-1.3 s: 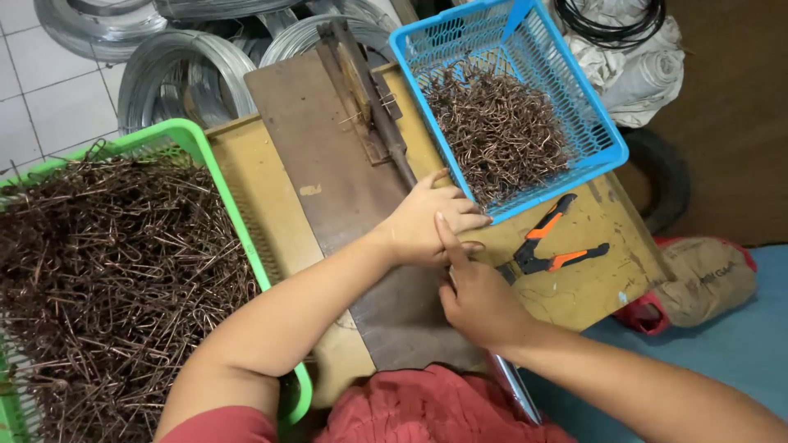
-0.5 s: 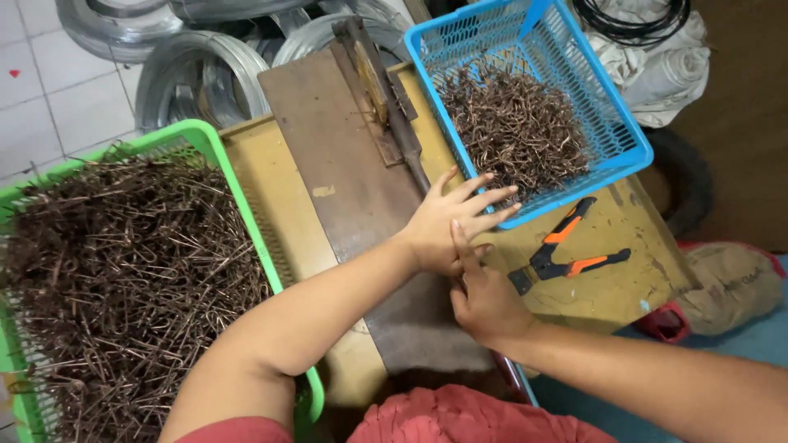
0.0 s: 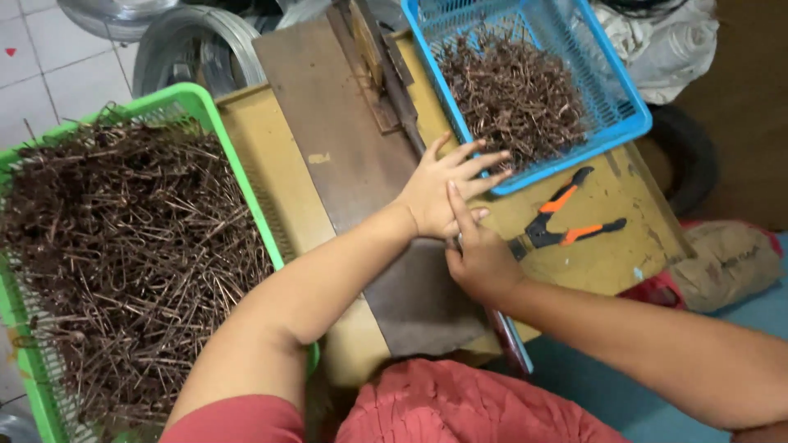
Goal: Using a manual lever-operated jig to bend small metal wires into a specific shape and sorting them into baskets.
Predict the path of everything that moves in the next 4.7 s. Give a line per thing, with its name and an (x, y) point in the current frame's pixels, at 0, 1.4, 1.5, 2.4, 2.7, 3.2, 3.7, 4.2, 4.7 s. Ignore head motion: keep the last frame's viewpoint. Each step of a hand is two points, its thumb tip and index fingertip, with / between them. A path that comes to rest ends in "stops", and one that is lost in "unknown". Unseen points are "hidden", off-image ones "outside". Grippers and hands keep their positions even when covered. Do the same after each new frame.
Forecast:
metal jig lever with chrome handle: (448, 226) (454, 222) (455, 221) (464, 205) (472, 193) (478, 180) (472, 202) (452, 224) (449, 221)
small copper-colored wire hook: (369, 75) (369, 75) (369, 72) (363, 75) (358, 75) (360, 88) (377, 100) (385, 107) (414, 139)
left hand: (488, 213)/(510, 175) (335, 59)/(324, 58) (361, 77)/(350, 74) (353, 76)/(353, 79) (349, 75)/(350, 79) (353, 91)/(354, 96) (355, 93)/(354, 104) (369, 96)/(362, 115) (425, 110)/(419, 130)
right hand: (449, 243)/(449, 199) (441, 244)/(463, 192) (441, 247)/(459, 194) (464, 244)/(482, 176) (472, 232)/(488, 167) (478, 216)/(487, 147) (469, 240)/(487, 176) (445, 256)/(462, 196) (443, 257)/(456, 198)

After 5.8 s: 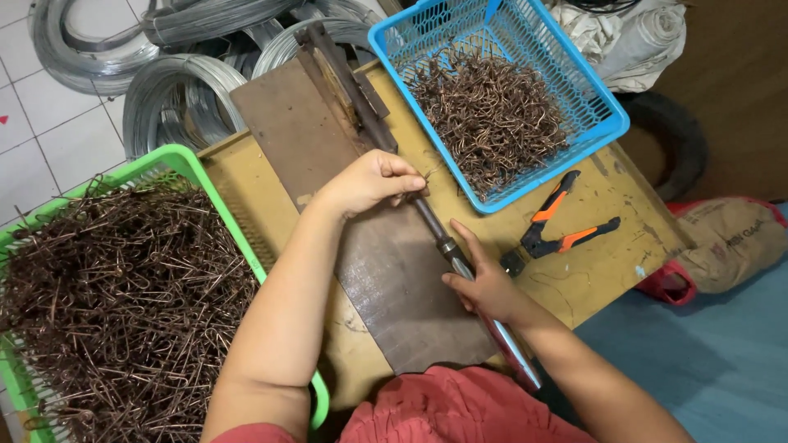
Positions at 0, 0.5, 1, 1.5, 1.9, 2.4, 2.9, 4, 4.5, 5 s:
metal jig lever with chrome handle: (447, 246) (447, 246) (447, 248) (448, 249) (447, 250) (444, 249) (442, 247) (448, 243) (467, 210) (467, 196)
small copper-colored wire hook: (422, 180) (427, 162) (413, 170) (472, 122) hidden hidden hidden hidden hidden hidden
small copper-colored wire hook: hidden hidden hidden hidden hidden hidden hidden (209, 274) (322, 153) (333, 124)
left hand: (424, 184)/(427, 185) (421, 173)/(420, 190) (419, 173)/(414, 184) (479, 136)/(471, 109) (501, 119)/(503, 85) (364, 251)/(358, 228) (241, 285)/(228, 268) (248, 253)/(247, 236) (333, 147)/(326, 140) (337, 124)/(339, 122)
right hand: (446, 282)/(448, 219) (448, 284)/(450, 225) (449, 283)/(449, 227) (446, 281)/(448, 225) (445, 283)/(449, 224) (439, 278)/(447, 234) (441, 278)/(443, 227) (442, 271)/(441, 265) (486, 229)/(481, 246) (489, 231)/(489, 231)

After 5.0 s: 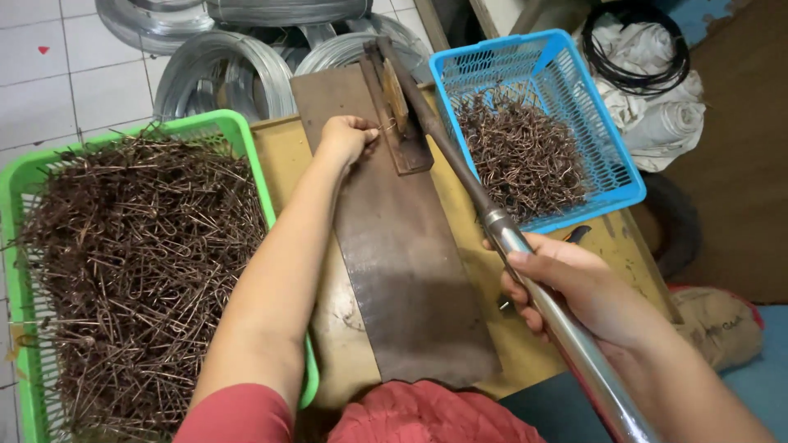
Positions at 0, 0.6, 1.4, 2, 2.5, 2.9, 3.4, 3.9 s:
metal jig lever with chrome handle: (496, 220) (489, 239) (479, 249) (468, 257) (466, 258) (464, 259) (461, 263) (457, 265)
small copper-colored wire hook: (385, 129) (390, 127) (396, 121) (400, 117) (401, 117) (409, 117) stops
left hand: (377, 132)/(379, 130) (377, 118)/(379, 109) (385, 125)/(377, 126) (386, 121)/(382, 122) (387, 123)/(382, 122) (410, 128)/(415, 91) (522, 266)/(533, 231) (511, 269)/(531, 220)
right hand: (511, 255)/(509, 257) (497, 279)/(486, 261) (483, 283)/(473, 277) (461, 289)/(462, 276) (456, 296)/(462, 284) (457, 295)/(492, 235) (455, 298)/(475, 244) (452, 292)/(461, 288)

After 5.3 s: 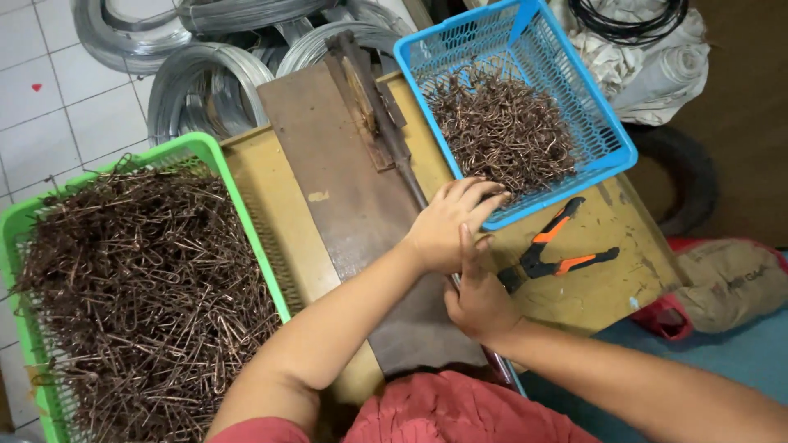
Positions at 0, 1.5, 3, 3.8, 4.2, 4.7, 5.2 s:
metal jig lever with chrome handle: (443, 250) (458, 205) (452, 257) stops
small copper-colored wire hook: (372, 119) (370, 134) (419, 187) (433, 211) (427, 210) (442, 199) hidden
left hand: (491, 243)/(505, 198) (351, 135)/(361, 137) (420, 200)/(428, 168) (427, 228)/(445, 202) (431, 232)/(444, 207) (443, 206)/(444, 196) (501, 108)/(478, 78)
right hand: (448, 277)/(466, 216) (464, 247)/(466, 162) (449, 284)/(456, 231) (448, 284)/(452, 230) (446, 285)/(451, 232) (447, 290)/(452, 238) (445, 291)/(449, 243)

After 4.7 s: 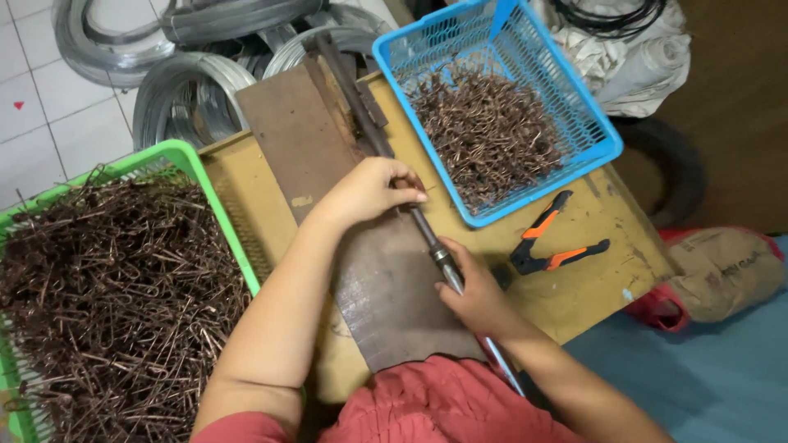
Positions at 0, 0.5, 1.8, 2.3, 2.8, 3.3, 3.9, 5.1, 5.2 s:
metal jig lever with chrome handle: (440, 255) (436, 251) (437, 251) (436, 251) (437, 250) (437, 251) (438, 247) (442, 220) (444, 222)
small copper-colored wire hook: hidden hidden hidden hidden hidden hidden (236, 230) (339, 127) (338, 123)
left hand: (426, 201)/(427, 191) (479, 99)/(456, 70) (206, 284)/(214, 263) (232, 259)/(211, 252) (181, 203)/(190, 200) (160, 230)/(169, 208) (223, 229)/(234, 219) (335, 129)/(336, 123) (335, 127)/(334, 119)
right hand: (434, 286)/(438, 233) (432, 288)/(435, 239) (433, 284)/(437, 238) (432, 285)/(437, 239) (434, 282)/(440, 239) (433, 285)/(437, 243) (431, 281)/(440, 239) (450, 271)/(455, 192) (451, 273)/(457, 192)

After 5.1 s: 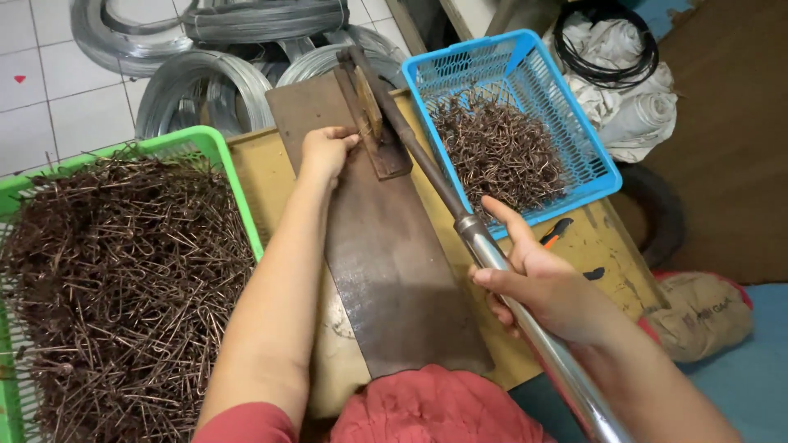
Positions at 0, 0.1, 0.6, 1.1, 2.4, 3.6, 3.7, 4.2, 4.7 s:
metal jig lever with chrome handle: (468, 225) (470, 227) (468, 233) (468, 238) (450, 262) (435, 258) (435, 259) (439, 257) (444, 265)
small copper-colored wire hook: (362, 135) (362, 132) (366, 135) (375, 133) stops
left hand: (358, 137)/(359, 131) (358, 135)/(358, 128) (361, 142)/(358, 117) (364, 136)/(365, 132) (365, 135)/(365, 128) (469, 245)/(490, 215) (466, 245)/(489, 215) (467, 246)/(490, 214) (446, 194)/(445, 158)
right hand: (475, 272)/(480, 202) (475, 274)/(482, 202) (474, 281)/(478, 208) (473, 282)/(477, 215) (444, 303)/(468, 241) (437, 290)/(446, 241) (437, 291)/(446, 242) (435, 287)/(441, 247) (438, 290)/(461, 228)

